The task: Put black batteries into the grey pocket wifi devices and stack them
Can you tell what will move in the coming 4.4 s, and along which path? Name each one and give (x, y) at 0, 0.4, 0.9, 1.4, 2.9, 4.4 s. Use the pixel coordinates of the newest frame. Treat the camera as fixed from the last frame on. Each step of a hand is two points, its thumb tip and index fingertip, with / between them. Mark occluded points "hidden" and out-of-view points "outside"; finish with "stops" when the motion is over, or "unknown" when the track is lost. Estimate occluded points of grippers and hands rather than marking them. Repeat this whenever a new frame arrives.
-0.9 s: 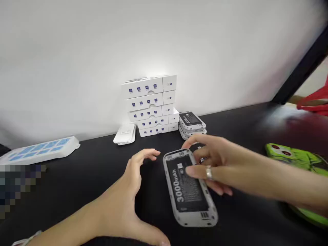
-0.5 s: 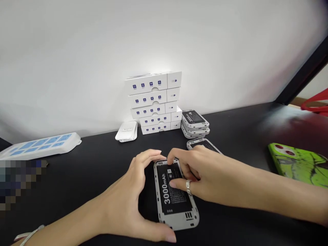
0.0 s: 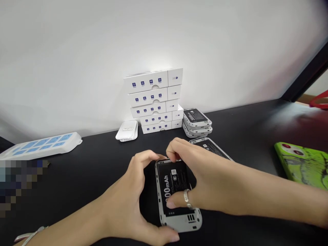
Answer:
grey pocket wifi device: (178, 195) (170, 179) (170, 182) (157, 152) (155, 158) (155, 158)
grey pocket wifi device: (211, 150) (211, 150) (211, 150) (211, 150) (199, 210) (157, 150)
black 3000mAh battery: (176, 189) (178, 141) (173, 139) (172, 138) (172, 138) hidden
black 3000mAh battery: (210, 148) (210, 148) (210, 148) (210, 148) (194, 203) (170, 137)
left hand: (171, 238)/(159, 159) (170, 212)/(154, 153) (166, 215)/(159, 159) (156, 167)/(156, 144) outside/(171, 170) (154, 169)/(136, 148)
right hand: (174, 202)/(175, 169) (175, 137)/(174, 132) (178, 147)/(173, 145) (199, 149)/(188, 140) (198, 228)/(190, 179) (192, 124)/(186, 110)

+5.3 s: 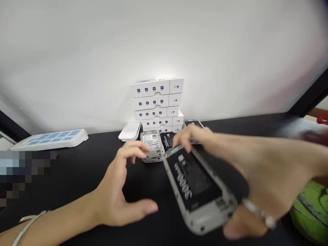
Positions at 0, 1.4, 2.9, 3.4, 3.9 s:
grey pocket wifi device: hidden (172, 200) (179, 215) (153, 147) (148, 143)
black 3000mAh battery: hidden (171, 200) (177, 138) (172, 139) (166, 139)
left hand: (157, 199)/(146, 158) (157, 239)/(156, 178) outside/(158, 184) (154, 169)/(136, 137) (146, 155)/(134, 134)

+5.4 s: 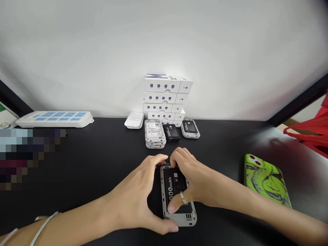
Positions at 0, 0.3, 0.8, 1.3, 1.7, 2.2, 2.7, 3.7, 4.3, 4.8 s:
grey pocket wifi device: (178, 195) (177, 192) (176, 190) (174, 194) (159, 136) (156, 127) stops
grey pocket wifi device: (190, 128) (190, 128) (190, 128) (190, 128) (190, 128) (196, 133) (173, 184) (172, 184) (164, 157) (154, 124)
black 3000mAh battery: (177, 190) (177, 187) (181, 140) (172, 129) stops
black 3000mAh battery: (190, 126) (190, 126) (190, 126) (190, 126) (190, 126) (195, 131) (172, 182) (177, 159) (173, 129) (172, 128)
left hand: (173, 228)/(166, 157) (171, 223)/(164, 157) (171, 221)/(165, 160) (166, 222)/(168, 176) (156, 153)/(146, 125) (153, 147)/(149, 129) (168, 222)/(165, 157) (164, 214)/(164, 158) (159, 181)/(156, 146) (148, 135)/(146, 114)
right hand: (168, 208)/(176, 174) (184, 196)/(169, 167) (179, 143)/(179, 140) (184, 138)/(175, 129) (193, 141)/(191, 116) (193, 147)/(195, 123) (176, 221)/(170, 171) (185, 161)/(177, 145) (175, 137)/(169, 126) (202, 151)/(200, 139)

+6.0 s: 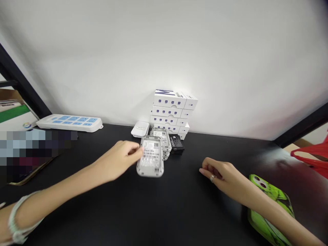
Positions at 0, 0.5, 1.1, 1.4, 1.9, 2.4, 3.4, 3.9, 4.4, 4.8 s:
grey pocket wifi device: (162, 139) (162, 139) (162, 139) (162, 139) (162, 139) (162, 139) (178, 176) (173, 201) stops
grey pocket wifi device: (151, 156) (169, 202) (172, 201) (172, 199) (171, 197) (205, 163) (194, 139) stops
black 3000mAh battery: (176, 142) (176, 142) (176, 142) (176, 142) (176, 142) (176, 142) (176, 142) (176, 142) (187, 159) (173, 176)
black 3000mAh battery: (176, 141) (177, 142) (189, 158) (172, 182) (170, 192) (204, 160) (194, 137) stops
left hand: (145, 149)/(132, 160) (157, 187)/(144, 202) outside/(168, 175) (175, 245)/(164, 170) outside/(169, 174) outside/(167, 172) (178, 223)/(164, 166) (169, 228)/(170, 170) (166, 224)/(167, 164) (168, 223)/(163, 159)
right hand: (202, 167)/(210, 174) (175, 140)/(187, 140) (188, 157)/(190, 149) (175, 189)/(175, 172) outside/(162, 176) (216, 184)/(196, 154) (184, 167)/(200, 179) (178, 147)/(190, 150) (185, 160)/(182, 147) (173, 186)/(171, 163)

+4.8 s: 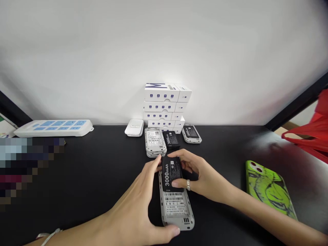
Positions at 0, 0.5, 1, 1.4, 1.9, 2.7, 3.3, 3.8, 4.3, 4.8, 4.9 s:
grey pocket wifi device: (155, 140) (155, 140) (155, 140) (155, 140) (155, 140) (173, 192) (174, 195) (175, 194) (175, 195) (204, 167) (206, 163)
grey pocket wifi device: (176, 199) (176, 198) (191, 153) (199, 131) (192, 130) stops
black 3000mAh battery: (171, 139) (171, 139) (171, 139) (171, 139) (171, 139) (171, 139) (181, 151) (173, 177) (174, 191) (205, 165) (206, 161)
black 3000mAh battery: (172, 174) (174, 194) (191, 151) (199, 129) (196, 129) (192, 129) stops
left hand: (170, 224)/(160, 157) (174, 226)/(160, 158) (172, 210)/(165, 167) (170, 208)/(168, 169) (168, 201)/(168, 171) (169, 220)/(160, 165) (171, 227)/(163, 168) (168, 222)/(161, 167) (177, 234)/(162, 167) (179, 226)/(161, 167) (179, 226)/(162, 168)
right hand: (173, 184)/(169, 160) (183, 238)/(162, 180) unknown

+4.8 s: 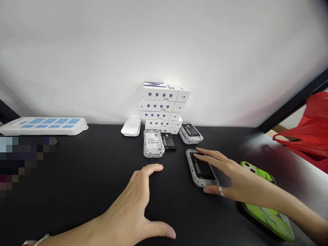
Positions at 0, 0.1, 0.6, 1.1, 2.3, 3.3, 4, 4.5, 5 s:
grey pocket wifi device: hidden hidden hidden (152, 145) (152, 145) (152, 145) (153, 148) (165, 201) (165, 199)
grey pocket wifi device: hidden hidden (153, 143) (169, 182) (175, 200) (201, 158) (204, 164) stops
grey pocket wifi device: (202, 168) (204, 164) (199, 157) (199, 157) (199, 157) hidden hidden hidden hidden
black 3000mAh battery: hidden hidden hidden hidden (168, 142) (168, 142) (168, 142) (171, 142) (170, 152)
black 3000mAh battery: (168, 141) (168, 141) (168, 141) (168, 141) (171, 182) (203, 157) (204, 160) (204, 160) hidden
black 3000mAh battery: (203, 166) (204, 162) (201, 159) (198, 155) (198, 155) hidden hidden hidden hidden
left hand: (176, 229)/(159, 168) (177, 229)/(160, 169) (175, 223)/(162, 170) (168, 208)/(154, 164) (168, 225)/(159, 168) (168, 206)/(160, 168) (156, 180)/(149, 161) (171, 242)/(161, 169) (174, 242)/(157, 167)
right hand: (205, 188)/(193, 156) (207, 181)/(195, 155) (169, 149)/(174, 145) (180, 179)/(185, 176) (173, 205)/(163, 166) (206, 176)/(195, 148) (154, 166)/(150, 135) (170, 157)/(166, 141) (170, 169)/(162, 138)

